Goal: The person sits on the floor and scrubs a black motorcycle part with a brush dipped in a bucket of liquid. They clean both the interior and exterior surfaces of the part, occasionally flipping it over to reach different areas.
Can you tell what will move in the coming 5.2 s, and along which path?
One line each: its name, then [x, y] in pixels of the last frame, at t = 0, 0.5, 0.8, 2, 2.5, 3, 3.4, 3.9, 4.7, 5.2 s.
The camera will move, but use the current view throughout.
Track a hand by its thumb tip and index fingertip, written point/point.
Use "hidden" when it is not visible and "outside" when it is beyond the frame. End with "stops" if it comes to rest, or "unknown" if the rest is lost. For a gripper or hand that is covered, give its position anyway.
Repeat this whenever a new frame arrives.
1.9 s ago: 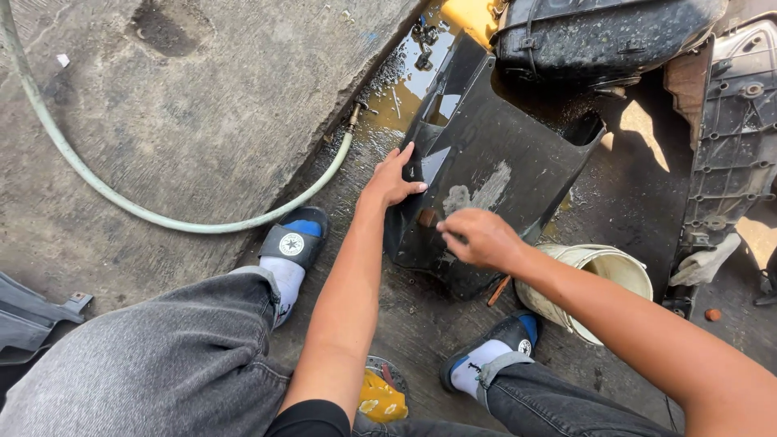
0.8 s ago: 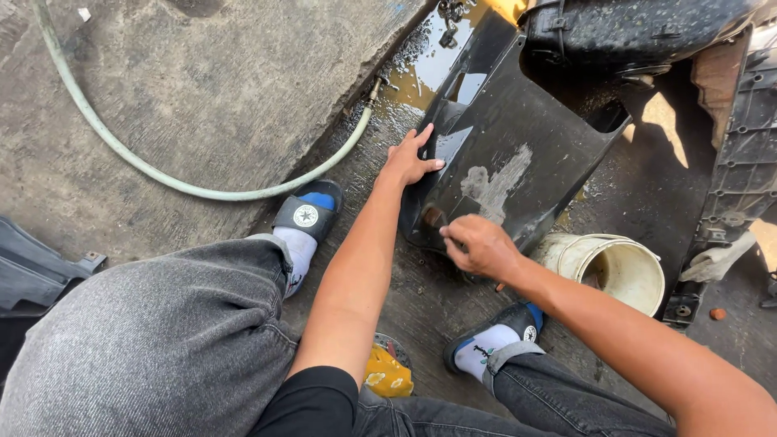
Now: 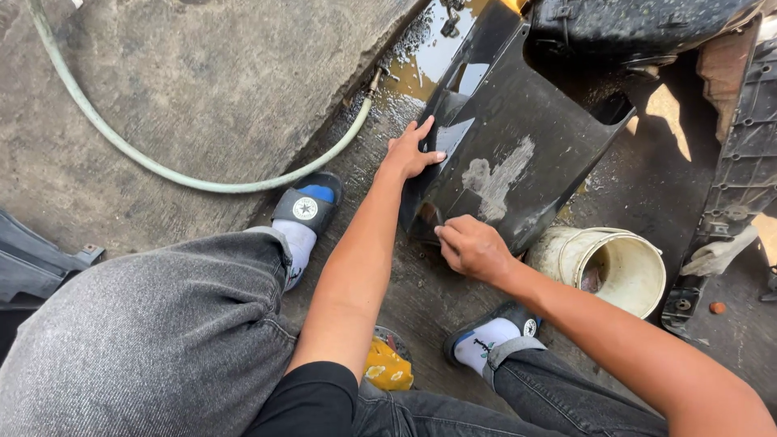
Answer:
small dark-handled paintbrush: [438, 225] [429, 251] [432, 255] [468, 240] [426, 252] [403, 248] [400, 248] [424, 250] [412, 249] [410, 246]
black plastic motorcycle panel with gray scuff: [509, 149] [509, 148] [509, 148] [490, 144] [485, 144] [482, 139] stops
left hand: [443, 158]/[430, 120] [443, 158]/[431, 119] [443, 158]/[430, 119] [391, 162]/[369, 175] [409, 176]/[393, 138] [403, 173]/[394, 138] stops
right hand: [442, 239]/[445, 235] [435, 270]/[438, 265] [437, 276]/[442, 273] [470, 253]/[468, 243] [420, 259]/[424, 249] [397, 253]/[399, 243] [394, 255]/[394, 245] [420, 257]/[421, 249] [404, 256]/[406, 249] [404, 257]/[405, 251]

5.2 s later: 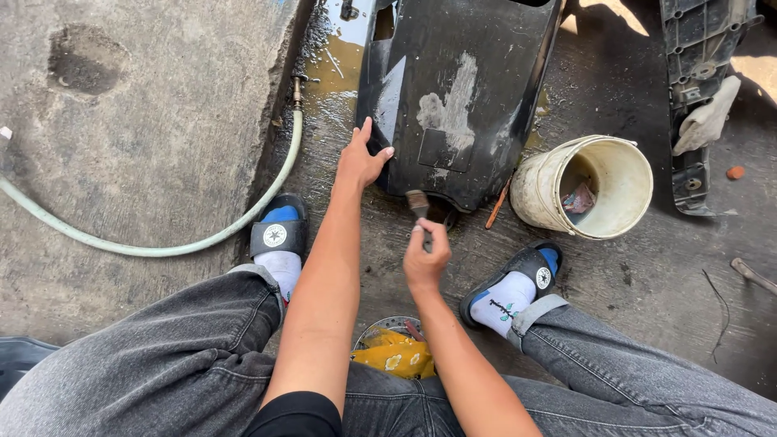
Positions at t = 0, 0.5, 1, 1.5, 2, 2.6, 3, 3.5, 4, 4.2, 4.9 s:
small dark-handled paintbrush: [421, 216] [470, 232] [481, 244] [628, 154] [572, 197] [482, 152] [472, 163] [469, 188] [458, 202] [452, 206] [413, 215]
right hand: [419, 228]/[418, 222] [467, 232]/[469, 230] [473, 234]/[477, 229] [636, 149]/[633, 155] [571, 184]/[570, 184] [485, 161]/[482, 151] [474, 173]/[471, 165] [471, 199]/[469, 192] [463, 212]/[461, 203] [457, 217]/[456, 212] [419, 230]/[422, 228]

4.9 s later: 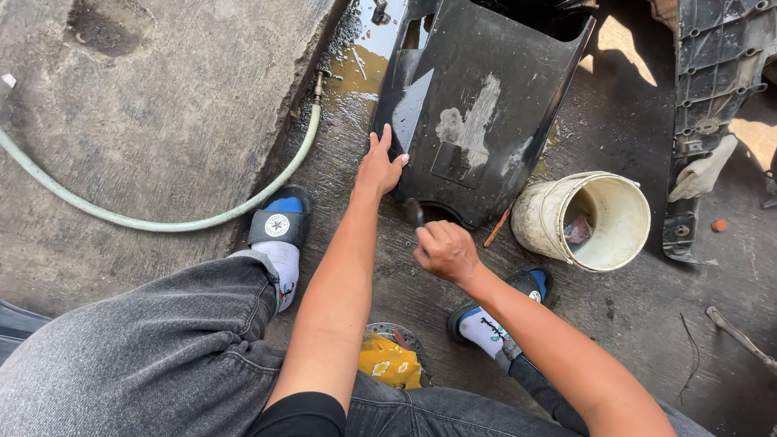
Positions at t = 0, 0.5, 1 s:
small dark-handled paintbrush: [419, 225] [461, 235] [455, 236]
right hand: [423, 240]/[426, 239] [458, 254]/[464, 255] [453, 257]/[458, 255]

